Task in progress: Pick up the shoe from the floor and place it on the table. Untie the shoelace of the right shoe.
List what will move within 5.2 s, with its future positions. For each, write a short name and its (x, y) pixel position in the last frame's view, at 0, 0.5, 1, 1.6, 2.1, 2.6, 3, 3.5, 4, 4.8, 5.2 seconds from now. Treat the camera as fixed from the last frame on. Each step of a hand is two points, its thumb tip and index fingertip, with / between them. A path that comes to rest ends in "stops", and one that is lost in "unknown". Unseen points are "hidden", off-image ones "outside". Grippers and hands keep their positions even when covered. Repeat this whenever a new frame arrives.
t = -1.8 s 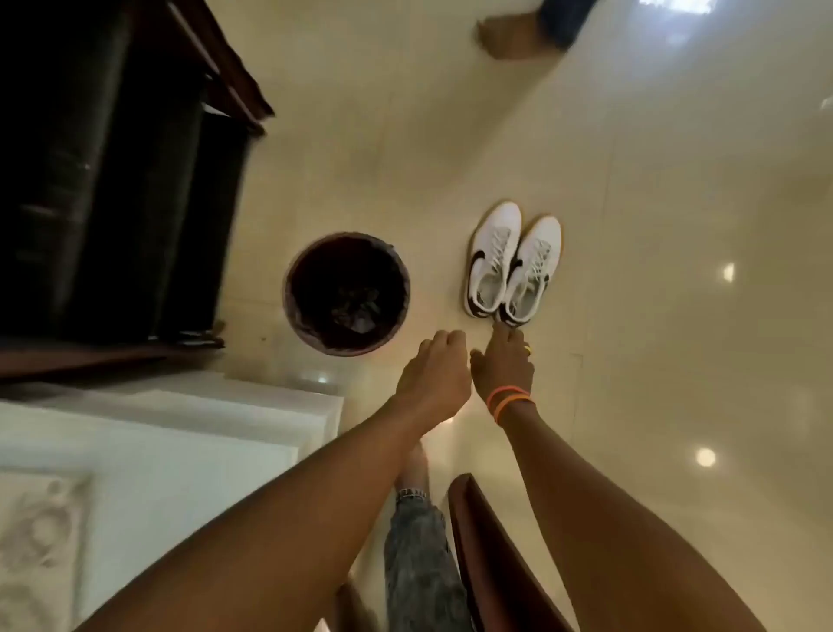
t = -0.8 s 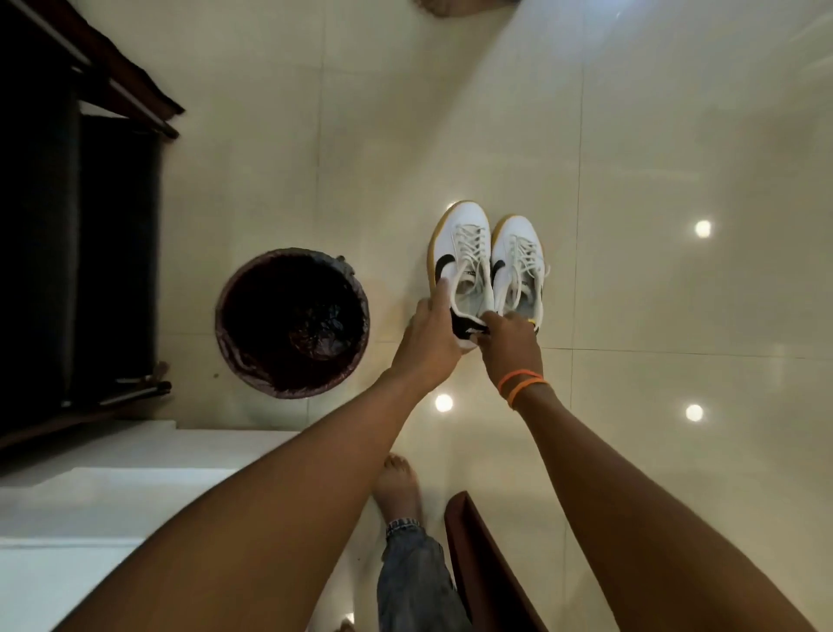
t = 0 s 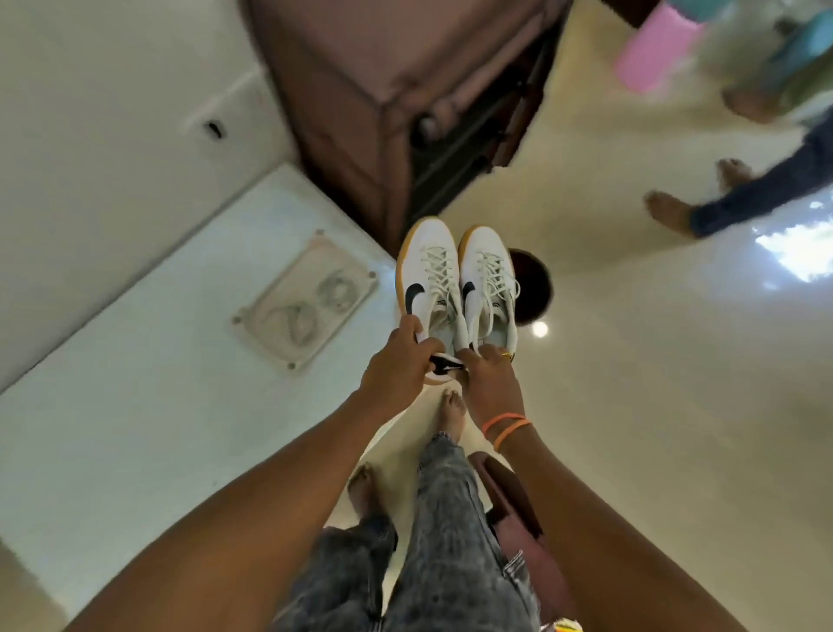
white Nike sneaker with gum sole: (431, 293) (190, 405) (217, 488) (229, 482) (296, 476) (291, 450) (293, 452) stops
white Nike sneaker with gum sole: (489, 295) (238, 352) (175, 437) (196, 435) (246, 495) (239, 476) (232, 489) (205, 507) stops
white shoelace: (437, 274) (167, 385) (194, 436) (218, 480) (290, 474) (282, 440) (279, 452) (276, 449) (282, 432) (282, 451) (282, 446)
left hand: (424, 364)/(435, 352) (202, 438)/(180, 400) (232, 460)/(187, 428) (217, 452)/(166, 433) (272, 488)/(231, 513) (254, 469)/(219, 495) (240, 465)/(215, 471) (238, 461)/(247, 462) (236, 466)/(246, 479) (232, 468)/(235, 459) (253, 459)/(247, 434)
right hand: (460, 372)/(459, 360) (294, 439)/(280, 429) (250, 416)/(259, 417) (273, 462)/(253, 437) (293, 480)/(290, 443) (289, 465)/(274, 421) (280, 439)/(260, 424) (270, 424)/(280, 434) (337, 342)/(341, 361) (273, 434)/(258, 426) (272, 435)/(266, 437)

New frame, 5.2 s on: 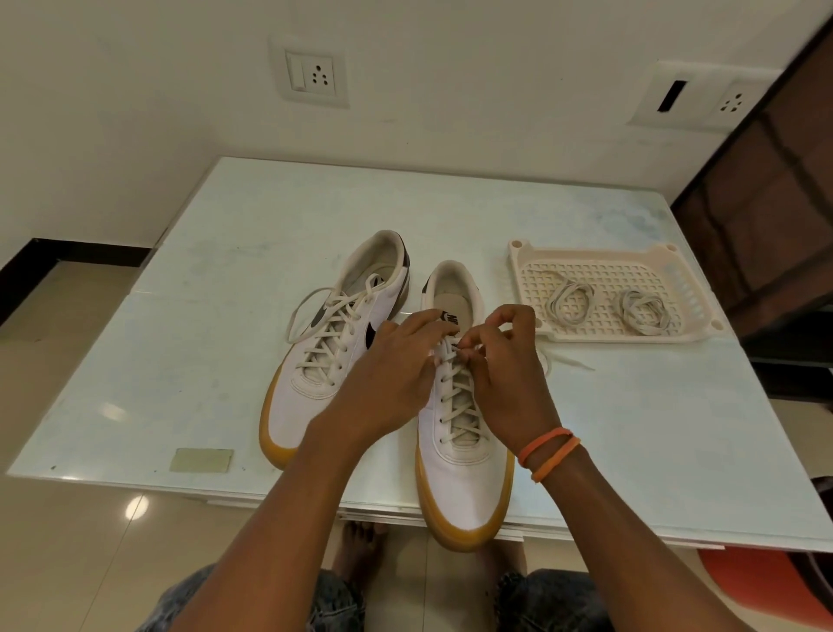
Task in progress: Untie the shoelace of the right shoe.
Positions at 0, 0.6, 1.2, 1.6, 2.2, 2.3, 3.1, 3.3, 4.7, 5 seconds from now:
white shoelace: (459, 382) (458, 379) (460, 381) (468, 378) (467, 378) (468, 378) (461, 380) (460, 380) (457, 398) (458, 400)
left hand: (425, 354)/(453, 320) (378, 347)/(437, 313) (381, 341)/(436, 314) (390, 342)/(443, 319) (401, 328)/(439, 315) (402, 328)/(440, 316) (421, 332)/(442, 320) (412, 329)/(442, 318) (461, 329)/(445, 307) (452, 342)/(453, 336)
right hand: (470, 353)/(466, 345) (467, 349)/(471, 348) (469, 344)/(475, 332) (558, 347)/(567, 364) (507, 353)/(517, 324) (539, 369)/(549, 346) (471, 347)/(474, 334) (475, 346)/(475, 338) (456, 361)/(483, 383) (462, 351)/(490, 387)

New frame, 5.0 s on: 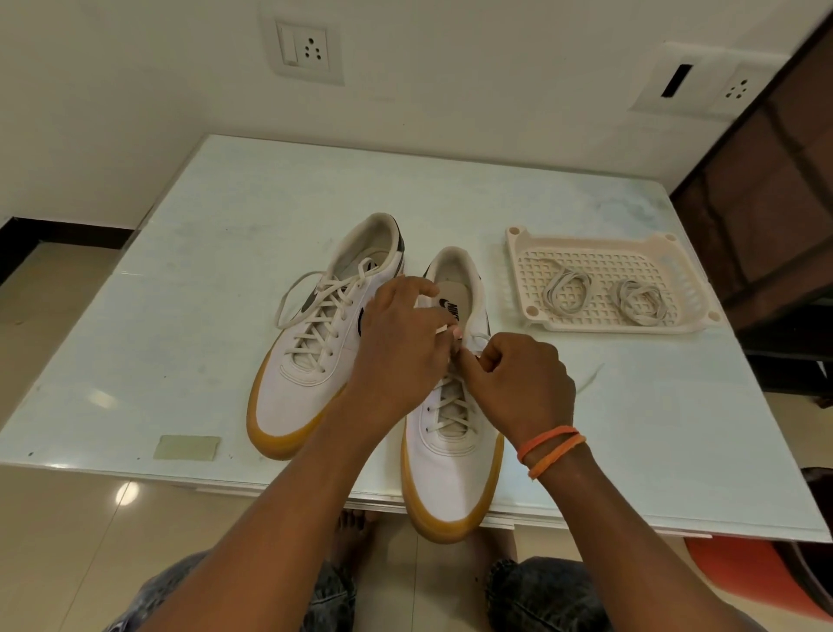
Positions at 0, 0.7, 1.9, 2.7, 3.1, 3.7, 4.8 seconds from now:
white shoelace: (453, 388) (456, 384) (456, 366) (461, 370) (461, 376) (464, 384) (448, 369)
left hand: (447, 329)/(448, 323) (449, 325)/(447, 313) (342, 259)/(345, 277) (414, 297)/(410, 309) (405, 331)/(414, 329) (462, 339)/(458, 354) (404, 300)/(401, 280)
right hand: (457, 338)/(486, 375) (456, 338)/(488, 382) (457, 341)/(504, 377) (457, 342)/(496, 375) (515, 325)/(507, 328) (500, 328)/(472, 322) (500, 331)/(483, 317)

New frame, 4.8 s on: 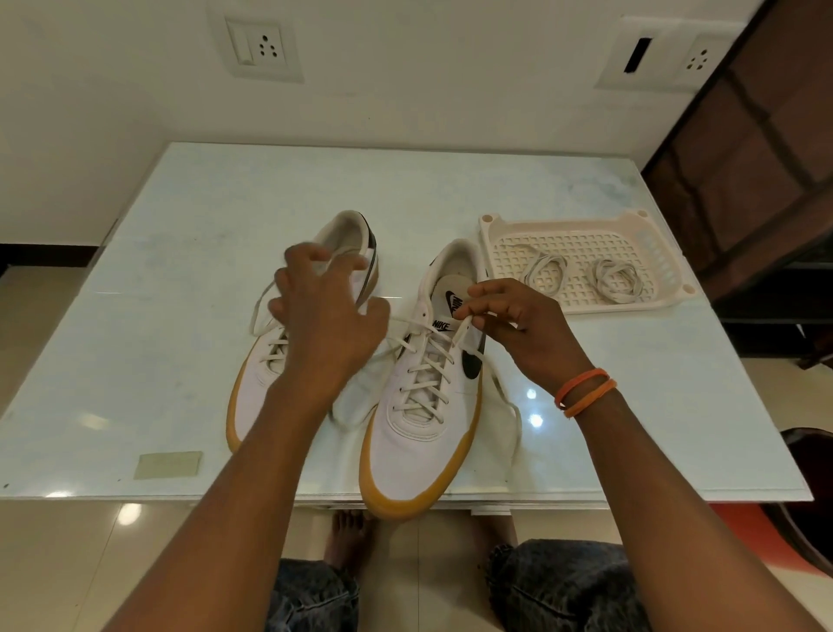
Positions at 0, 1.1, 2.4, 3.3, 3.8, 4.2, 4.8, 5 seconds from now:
white Nike sneaker with gum sole: (428, 379) (428, 380) (426, 379) (448, 389) (452, 396) (453, 392) (458, 384) (458, 385)
white shoelace: (426, 364) (434, 380) (428, 368) (448, 389) (452, 392) (455, 381) stops
left hand: (376, 298)/(371, 277) (444, 334)/(446, 330) (409, 302)/(417, 310) (448, 385)/(409, 358) (441, 385)/(423, 367) (445, 382)/(425, 371) (452, 375)/(428, 354) (453, 377)/(427, 357)
right hand: (477, 321)/(458, 308) (477, 321)/(459, 314) (460, 347)/(459, 323) (444, 349)/(448, 353) (457, 348)/(456, 345) (501, 343)/(496, 353) (468, 352)/(471, 337) (472, 350)/(472, 359)

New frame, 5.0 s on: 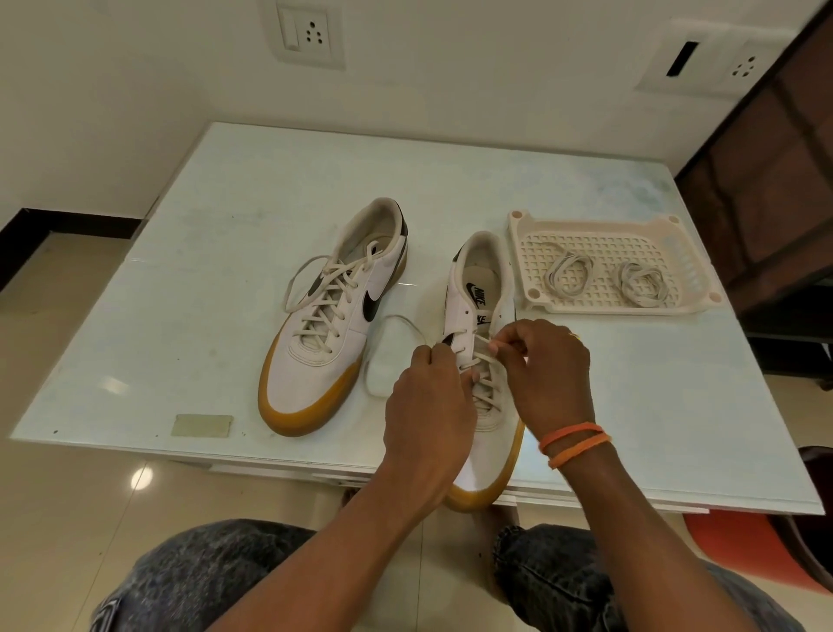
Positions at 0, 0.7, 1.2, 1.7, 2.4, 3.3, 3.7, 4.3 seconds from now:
left hand: (476, 363)/(452, 343) (478, 361)/(453, 342) (475, 359)/(453, 348) (475, 360)/(452, 340) (469, 326)/(450, 355) (476, 362)/(452, 369) (476, 367)/(454, 370) (475, 372)/(457, 370)
right hand: (496, 339)/(496, 348) (488, 336)/(498, 339) (579, 332)/(591, 327) (514, 341)/(518, 351) (528, 340)/(531, 353) (479, 347)/(477, 347) (517, 341)/(513, 346) (514, 340)/(511, 348)

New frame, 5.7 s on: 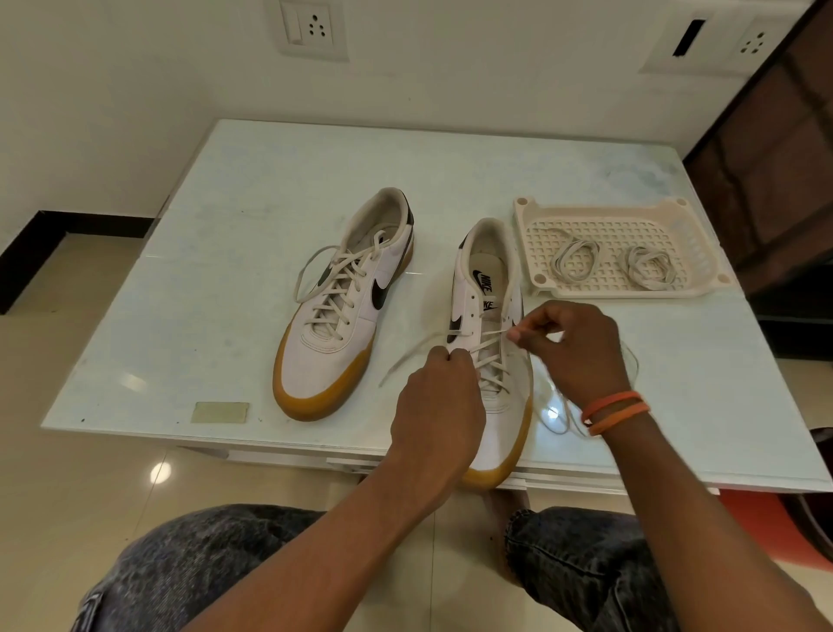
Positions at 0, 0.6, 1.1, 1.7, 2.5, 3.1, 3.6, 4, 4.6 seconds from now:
white shoelace: (495, 361) (494, 360) (501, 359) (492, 367) (517, 375) (493, 366) (499, 368) (488, 360) (495, 368)
left hand: (477, 361)/(469, 355) (480, 363)/(470, 347) (471, 362)/(465, 354) (495, 324)/(465, 337) (486, 322)/(481, 325) (484, 333)/(484, 343) (495, 334)/(493, 338) (428, 297)/(422, 309) (492, 324)/(496, 321)
right hand: (511, 327)/(524, 333) (499, 322)/(512, 316) (579, 297)/(584, 304) (498, 327)/(504, 320) (606, 377)/(606, 372) (573, 336)/(502, 301) (562, 339)/(503, 302) (563, 333)/(506, 301) (508, 352)/(527, 363)

